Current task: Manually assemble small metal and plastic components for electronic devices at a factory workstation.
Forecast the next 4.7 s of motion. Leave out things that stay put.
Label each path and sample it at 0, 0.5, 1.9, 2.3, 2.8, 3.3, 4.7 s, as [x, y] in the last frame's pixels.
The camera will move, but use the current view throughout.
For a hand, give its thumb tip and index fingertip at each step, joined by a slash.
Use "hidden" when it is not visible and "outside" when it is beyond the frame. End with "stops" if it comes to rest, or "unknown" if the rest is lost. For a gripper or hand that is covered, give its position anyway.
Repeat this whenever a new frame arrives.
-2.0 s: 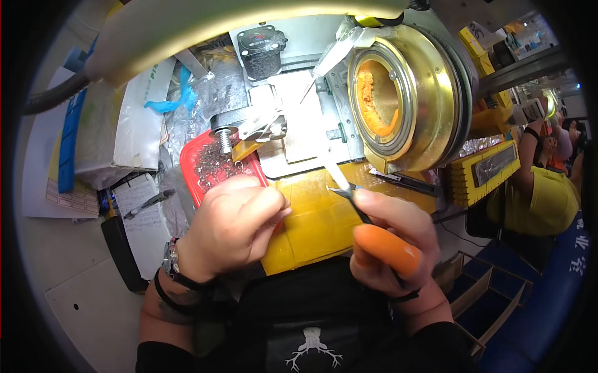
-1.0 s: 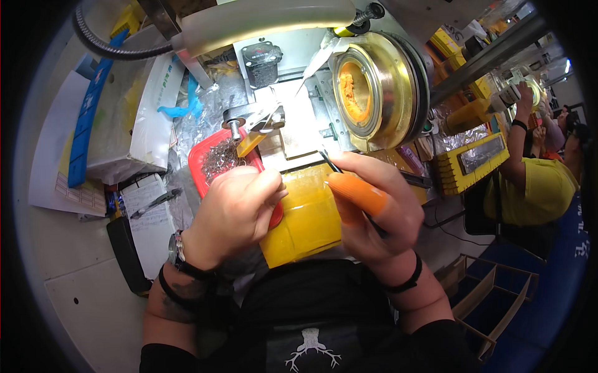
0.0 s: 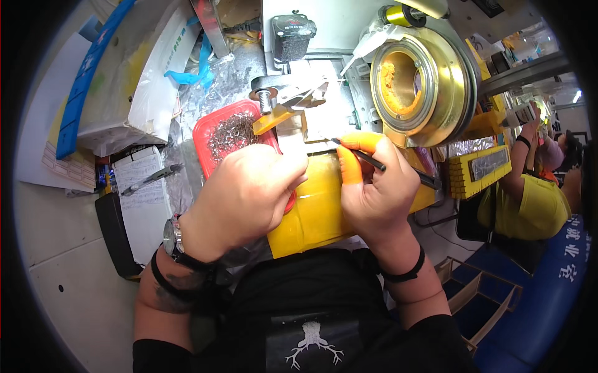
thin black-handled tool: [363, 156] [396, 156] [329, 176] stops
blue thread snips: [368, 180] [368, 180] [368, 180] [376, 190] hidden hidden hidden
left hand: [293, 182]/[290, 178] [292, 191]/[289, 186] [286, 201]/[283, 201] [163, 109]/[162, 105] [230, 119]/[221, 123] [226, 126]/[224, 112] [242, 114]/[239, 117]
right hand: [342, 150]/[349, 140] [378, 187]/[396, 171] [419, 178]/[422, 162] [390, 186]/[396, 178] [435, 175]/[439, 165] [432, 174]/[434, 164] [433, 176]/[432, 167]

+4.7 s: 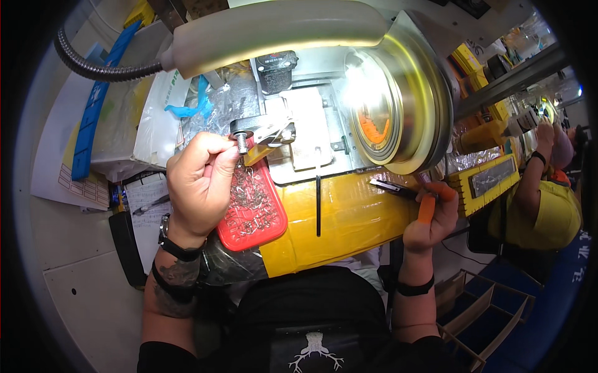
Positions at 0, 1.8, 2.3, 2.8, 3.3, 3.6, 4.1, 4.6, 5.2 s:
blue thread snips: hidden [436, 233] [310, 180] [303, 167] [357, 221] [365, 211] [369, 207] [378, 207] [378, 207]
left hand: [233, 147]/[231, 150] [215, 148]/[212, 155] [198, 108]/[200, 138] [186, 120]/[210, 137] [113, 82]/[118, 108] [118, 75]/[121, 74] [84, 68]/[89, 76] [234, 159]/[240, 95] [226, 156]/[245, 113]
right hand: [430, 196]/[428, 186] [425, 217]/[428, 204] [336, 153]/[282, 169] [316, 136]/[296, 174] [356, 230]/[337, 218] [361, 218]/[367, 198] [378, 214]/[382, 204] [300, 152]/[304, 130] [295, 123]/[294, 126]

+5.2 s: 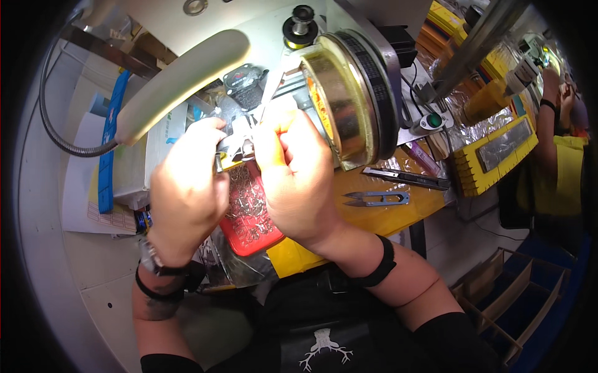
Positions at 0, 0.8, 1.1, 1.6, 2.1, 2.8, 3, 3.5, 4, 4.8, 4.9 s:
white glue bottle: [521, 75] [521, 75] [521, 75] [521, 75] [521, 75] [440, 107] [423, 113] [427, 120] [560, 75] [522, 73] [522, 73]
small metal hook with line: [261, 121] [280, 172] [277, 174] [288, 177] [272, 156] [302, 171] [303, 167] [308, 167] [287, 169] [288, 174] [292, 169]
left hand: [218, 173]/[221, 135] [275, 184]/[249, 147] [269, 179]/[248, 170] [280, 187]/[269, 187] [264, 170]/[262, 163] [287, 177]/[284, 164] [288, 176]/[283, 169] [294, 173]/[287, 165] [277, 172]/[274, 171] [279, 174]/[272, 166] [278, 171]/[278, 163]
right hand: [259, 134]/[260, 138] [290, 175]/[285, 168] [287, 179]/[281, 165] [300, 195]/[295, 172] [519, 70]/[530, 74] [494, 104]/[400, 29] [473, 108]/[376, 39] [549, 158]/[443, 18] unknown

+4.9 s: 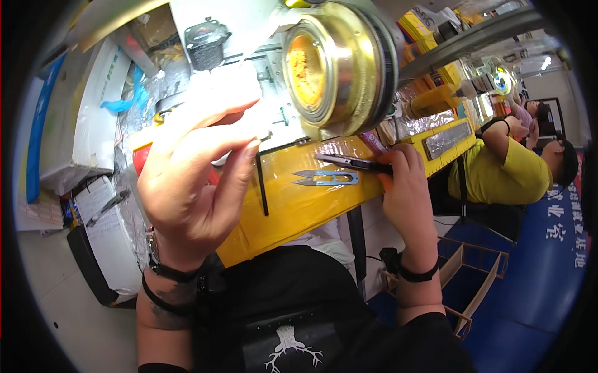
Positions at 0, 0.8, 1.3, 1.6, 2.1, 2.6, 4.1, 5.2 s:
black utility knife: [357, 163] [395, 185] [360, 181] [385, 185] [358, 158] [361, 144] stops
small metal hook with line: [261, 139] [277, 140] [274, 138] [276, 139] [274, 151] [283, 80] [416, 197] [512, 203]
left hand: [242, 141]/[247, 130] [260, 154]/[263, 133] [255, 149]/[256, 139] [260, 147]/[261, 137] [262, 160]/[263, 152] [275, 78]/[262, 88] [408, 203]/[403, 199] [409, 147]/[441, 109]
right hand: [386, 175]/[386, 160] [435, 234]/[412, 180] [364, 176]/[362, 173] [416, 181]/[401, 162] [384, 165]/[389, 138] [350, 77]/[341, 68] [417, 193]/[439, 192] [503, 216]/[500, 201]

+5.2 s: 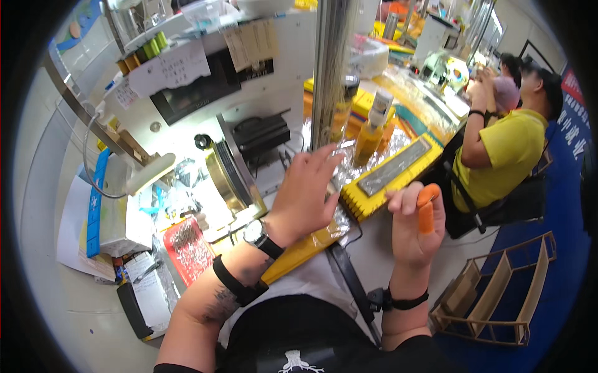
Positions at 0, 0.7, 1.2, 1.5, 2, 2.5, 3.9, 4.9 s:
small metal hook with line: [436, 193] hidden hidden hidden hidden hidden [361, 220] hidden
left hand: [332, 197]/[341, 155] [346, 198]/[343, 132] [346, 201]/[346, 142] [343, 200]/[349, 154] [341, 210]/[342, 169] [324, 288]/[354, 260] [345, 242]/[367, 213] [347, 244]/[367, 213]

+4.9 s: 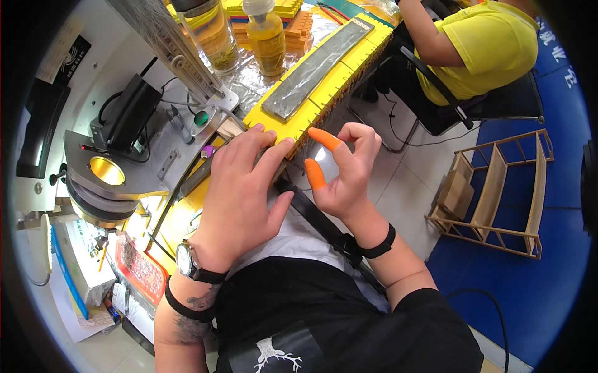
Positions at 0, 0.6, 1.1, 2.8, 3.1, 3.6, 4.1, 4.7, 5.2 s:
long yellow foam board with stickers: hidden outside outside outside [233, 1] outside outside [260, 118] [277, 137]
left hand: [281, 194]/[290, 144] [283, 195]/[289, 143] [282, 196]/[288, 144] [280, 198]/[284, 145] [287, 199]/[290, 147] [289, 196]/[291, 144] [284, 199]/[265, 131] [245, 219]/[256, 181] [257, 222]/[269, 188]
right hand: [312, 163]/[319, 133] [323, 148]/[336, 115] [329, 131]/[345, 102] [321, 21]/outside [272, 13]/outside outside [454, 126]/[392, 95] [330, 198]/[303, 161] [308, 190]/[301, 165]

